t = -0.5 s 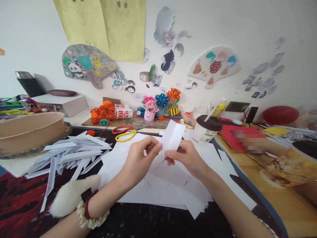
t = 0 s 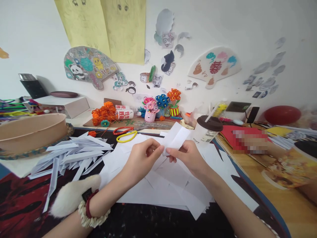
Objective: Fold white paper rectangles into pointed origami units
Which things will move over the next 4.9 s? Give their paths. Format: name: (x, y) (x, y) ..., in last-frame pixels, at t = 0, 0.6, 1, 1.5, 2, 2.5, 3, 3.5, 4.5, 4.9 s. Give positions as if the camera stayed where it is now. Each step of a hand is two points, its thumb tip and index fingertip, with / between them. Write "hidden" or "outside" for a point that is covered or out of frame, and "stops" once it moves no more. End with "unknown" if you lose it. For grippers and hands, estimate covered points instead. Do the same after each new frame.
folded white paper piece: (175, 139) (177, 139) (175, 139) (171, 141) (162, 150) (163, 157) (164, 160) (167, 162) (169, 163) (171, 165)
left hand: (163, 148)/(161, 155) (165, 150)/(161, 160) (163, 148)/(160, 158) (160, 146)/(158, 156) (156, 140)/(155, 141) (157, 147)/(158, 146) (157, 148)/(166, 145) (159, 150)/(167, 148) (162, 147)/(160, 154) (163, 148)/(163, 154)
right hand: (166, 150)/(168, 155) (167, 148)/(169, 153) (165, 149)/(166, 153) (165, 150)/(165, 154) (160, 160)/(163, 165) (163, 151)/(163, 157) (166, 145)/(172, 156) (167, 145)/(175, 156) (164, 152)/(167, 160) (163, 157)/(172, 165)

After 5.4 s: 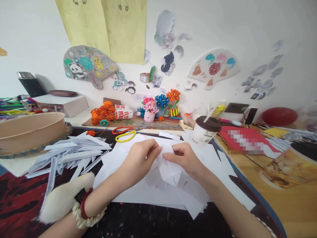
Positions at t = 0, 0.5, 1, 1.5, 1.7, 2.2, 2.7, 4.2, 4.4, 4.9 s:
folded white paper piece: (170, 165) (172, 164) (164, 136) (163, 137) (162, 137) (166, 137) stops
left hand: (160, 148)/(157, 157) (161, 147)/(157, 160) (155, 138)/(151, 142) (163, 152)/(158, 156) (163, 151)/(155, 155) (164, 152)/(163, 154) (158, 151)/(165, 155) (167, 151)/(164, 144) (167, 151)/(162, 137) (163, 147)/(161, 136)
right hand: (163, 155)/(172, 164) (163, 155)/(166, 160) (167, 142)/(165, 135) (165, 142)/(166, 150) (165, 144)/(166, 152) (166, 145)/(167, 154) (168, 145)/(173, 157) (165, 149)/(165, 153) (163, 152)/(164, 155) (163, 152)/(162, 151)

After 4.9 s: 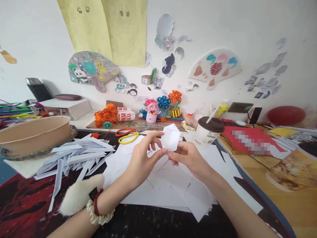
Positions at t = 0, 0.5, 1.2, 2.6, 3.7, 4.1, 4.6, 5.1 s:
folded white paper piece: (170, 139) (169, 138) (171, 141) (174, 143) (177, 142) (175, 142) (173, 143) (158, 168)
left hand: (166, 149)/(164, 137) (167, 148)/(164, 155) (164, 148)/(161, 159) (161, 145)/(161, 156) (163, 146)/(162, 156) (160, 143)/(159, 149) (163, 145)/(160, 154) (153, 162)/(148, 165)
right hand: (166, 153)/(165, 153) (166, 153)/(166, 155) (166, 151)/(166, 158) (167, 152)/(169, 157) (170, 149)/(171, 154) (167, 151)/(168, 156) (167, 152)/(166, 157) (164, 163)/(162, 160)

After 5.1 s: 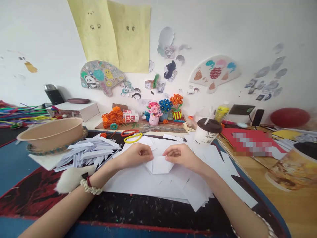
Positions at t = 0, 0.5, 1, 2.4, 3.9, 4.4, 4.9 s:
left hand: (155, 158)/(150, 161) (150, 161)/(151, 163) (150, 160)/(153, 162) (155, 161)/(158, 164) (156, 164)/(158, 163) (149, 159)/(161, 164) (146, 158)/(160, 163)
right hand: (165, 159)/(163, 157) (166, 161)/(162, 158) (169, 162)/(169, 164) (170, 162)/(169, 171) (174, 165)/(165, 167) (178, 162)/(165, 165) (185, 164)/(164, 166)

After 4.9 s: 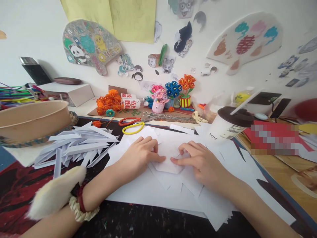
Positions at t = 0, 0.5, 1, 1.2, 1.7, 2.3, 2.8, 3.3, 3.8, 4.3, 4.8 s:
folded white paper piece: (167, 165) (168, 164) (168, 162) (168, 162) (168, 162) (168, 159) (168, 162) (173, 162) (165, 153) (171, 158) (171, 159)
left hand: (148, 154)/(166, 161) (146, 151)/(163, 160) (145, 149)/(163, 159) (144, 148)/(163, 158) (149, 149)/(161, 160) (157, 160)/(159, 161) (156, 159)/(157, 158) (162, 162)/(163, 164) (173, 157)/(167, 164) (171, 156)/(165, 148) (167, 155)/(163, 153)
right hand: (198, 164)/(171, 164) (195, 159)/(171, 164) (195, 157)/(174, 163) (195, 157)/(175, 163) (194, 156)/(176, 164) (178, 166)/(176, 164) (178, 166)/(179, 163) (180, 156)/(175, 147) (174, 165)/(173, 157) (180, 160)/(183, 167) (181, 156)/(178, 158)

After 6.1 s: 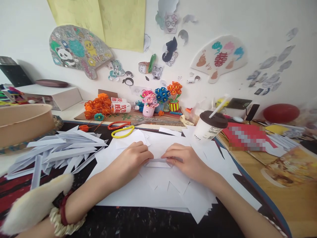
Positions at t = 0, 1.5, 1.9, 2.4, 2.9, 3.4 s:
left hand: (148, 158)/(152, 162) (148, 160)/(146, 164) (151, 163)/(155, 163) (152, 164)/(152, 166) (151, 163)/(153, 165) (148, 163)/(154, 164)
right hand: (168, 159)/(161, 161) (169, 157)/(162, 164) (170, 159)/(163, 164) (167, 161)/(166, 169) (166, 162)/(167, 172) (173, 172)/(162, 163)

